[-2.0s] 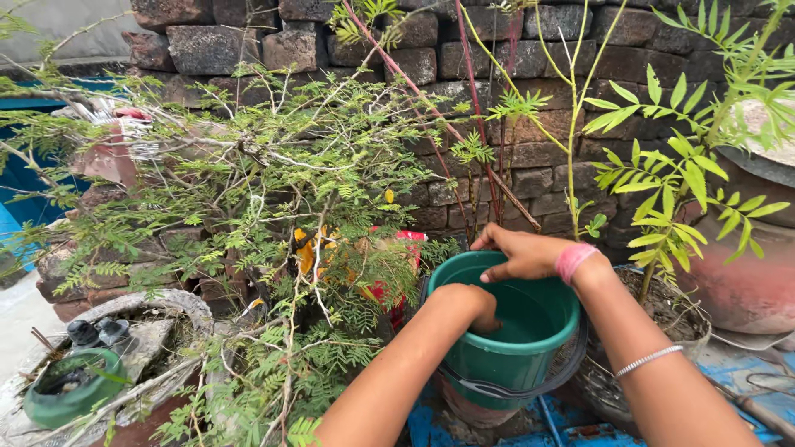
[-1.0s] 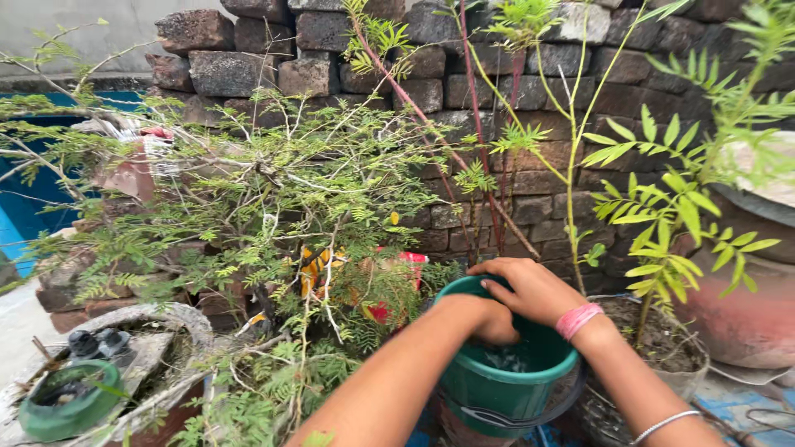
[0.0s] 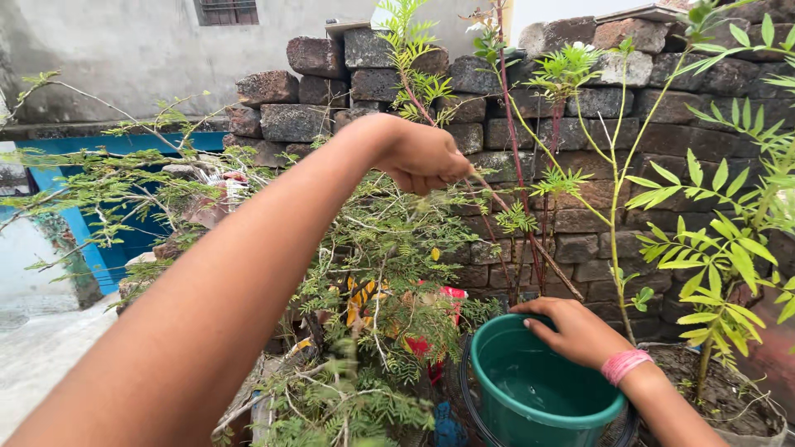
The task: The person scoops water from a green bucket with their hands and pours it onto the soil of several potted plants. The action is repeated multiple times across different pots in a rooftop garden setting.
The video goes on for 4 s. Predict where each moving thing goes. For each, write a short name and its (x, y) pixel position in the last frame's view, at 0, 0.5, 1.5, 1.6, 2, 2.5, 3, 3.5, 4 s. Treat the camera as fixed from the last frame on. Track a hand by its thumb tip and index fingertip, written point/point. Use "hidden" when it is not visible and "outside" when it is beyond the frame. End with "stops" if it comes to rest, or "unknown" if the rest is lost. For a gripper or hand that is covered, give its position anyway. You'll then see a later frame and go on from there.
left hand: (463, 178)/(436, 175) (411, 170)/(375, 177) (410, 149)/(392, 181) (413, 153)/(397, 187) (442, 185)/(421, 217) (548, 391)/(523, 406) (540, 401)/(519, 395) (552, 365)/(540, 355) (517, 255)/(490, 262)
right hand: (528, 326)/(514, 308) (529, 326)/(515, 308) (527, 328)/(514, 310) (526, 328)/(515, 309) (528, 330)/(515, 310) (531, 330)/(518, 307) (532, 329)/(517, 308) (542, 335)/(517, 305) (532, 329)/(518, 308)

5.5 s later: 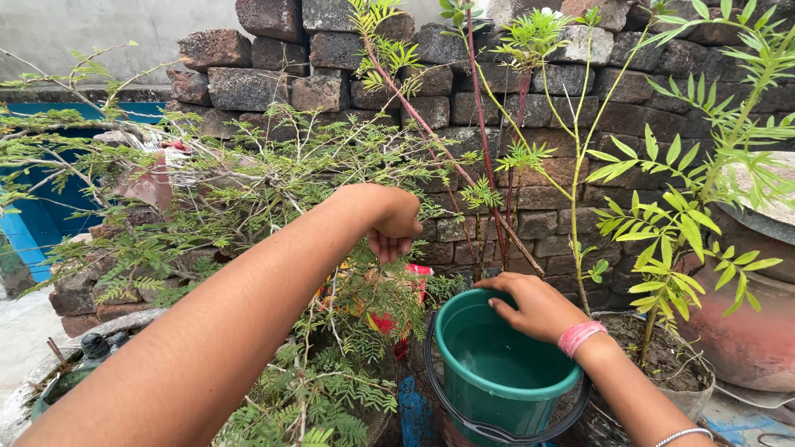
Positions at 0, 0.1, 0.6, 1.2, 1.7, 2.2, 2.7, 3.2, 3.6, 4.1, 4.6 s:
left hand: (418, 226)/(396, 250) (416, 227)/(396, 250) (423, 236)/(401, 259) (493, 334)/(492, 327) (479, 315)/(481, 317) (472, 306)/(467, 294) (462, 302)/(454, 289) (465, 310)/(455, 290) (463, 309)/(459, 297) (464, 311)/(459, 298) (468, 296)/(461, 272)
right hand: (493, 306)/(479, 285) (493, 306)/(479, 284) (493, 306)/(481, 285) (498, 304)/(479, 278) (476, 278)/(485, 277) (477, 298)/(482, 298) (495, 355)/(482, 346) (416, 245)/(405, 239) (420, 255)/(416, 249) (419, 255)/(422, 255) (488, 316)/(496, 316)

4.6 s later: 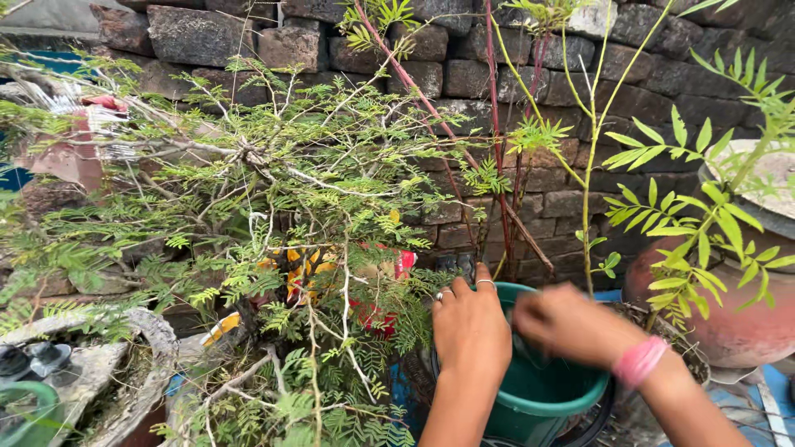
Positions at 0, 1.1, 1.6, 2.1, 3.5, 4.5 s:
left hand: (490, 299)/(478, 270) (493, 301)/(479, 295) (496, 305)/(478, 293) (495, 307)/(478, 294) (492, 253)/(466, 222) (499, 256)/(466, 227)
right hand: (513, 323)/(519, 321) (525, 303)/(550, 307) (483, 120)/(476, 128) (524, 282)/(529, 301) (508, 398)/(508, 390) (533, 87)/(534, 110)

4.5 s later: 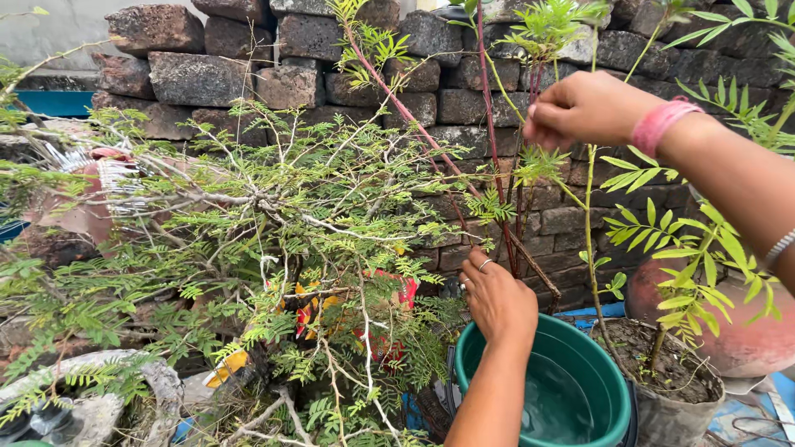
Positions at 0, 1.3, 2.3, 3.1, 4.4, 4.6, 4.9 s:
left hand: (510, 280)/(475, 252) (487, 269)/(474, 253) stops
right hand: (535, 116)/(537, 137) (501, 398)/(496, 392) (531, 361)/(544, 367) (492, 211)/(494, 205) (530, 231)/(526, 226) (529, 313)/(528, 336) (524, 408)/(516, 390)

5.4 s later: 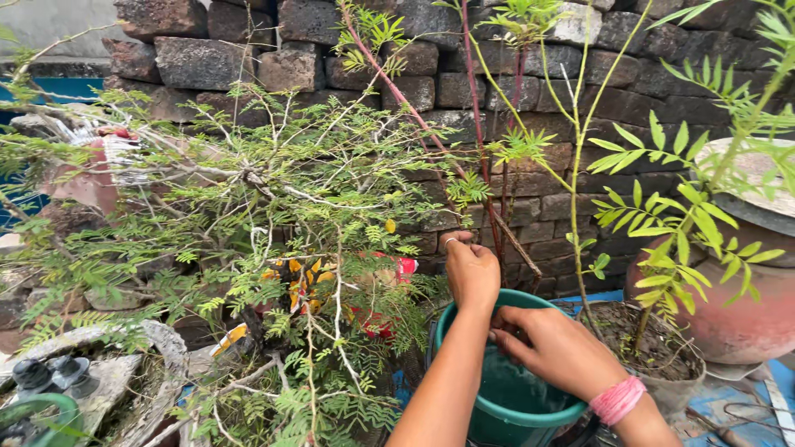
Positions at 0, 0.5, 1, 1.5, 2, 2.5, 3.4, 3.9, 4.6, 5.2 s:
left hand: (475, 246)/(463, 237) (520, 259)/(516, 237) (522, 299)/(509, 303) (507, 320)/(506, 311) (503, 333)/(502, 323) (502, 345)/(501, 331) (486, 352)/(494, 344) (501, 352)/(507, 346) (509, 352)/(506, 356) (505, 357)/(508, 357)
right hand: (497, 339)/(498, 327) (507, 354)/(514, 341) (507, 358)/(529, 351) (512, 377)/(528, 365) (516, 388)/(528, 373) (514, 387)/(532, 376) (520, 399)/(508, 382) (494, 386)/(510, 390) (361, 183)/(401, 195) (288, 65)/(289, 85)

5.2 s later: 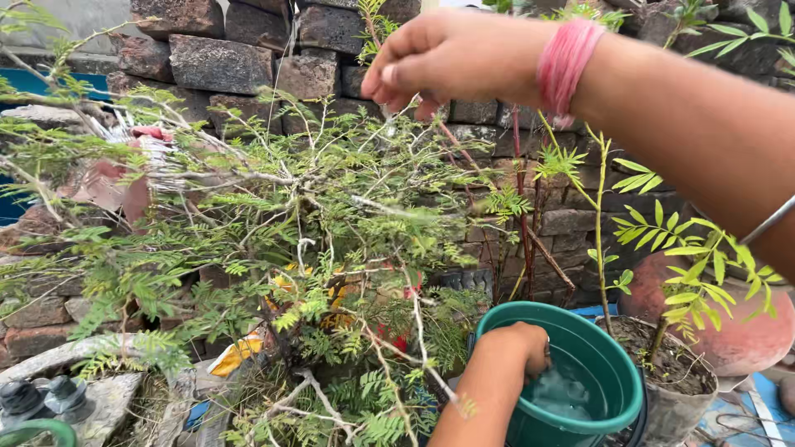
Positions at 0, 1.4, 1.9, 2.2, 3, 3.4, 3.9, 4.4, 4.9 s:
left hand: (536, 371)/(537, 371) (543, 368)/(535, 377) (524, 371)/(534, 363) (523, 369)/(535, 363) (515, 381)/(519, 385) (506, 379)/(511, 375) (545, 363)/(531, 365) (520, 378)/(507, 382) (542, 369)/(516, 379)
right hand: (387, 80)/(378, 99) (592, 390)/(585, 393) (558, 408)/(544, 398) (556, 403)/(546, 396) (550, 405)/(545, 399) (561, 409)/(543, 401) (554, 400)/(532, 376) (552, 395)/(538, 381) (547, 362)/(535, 359)

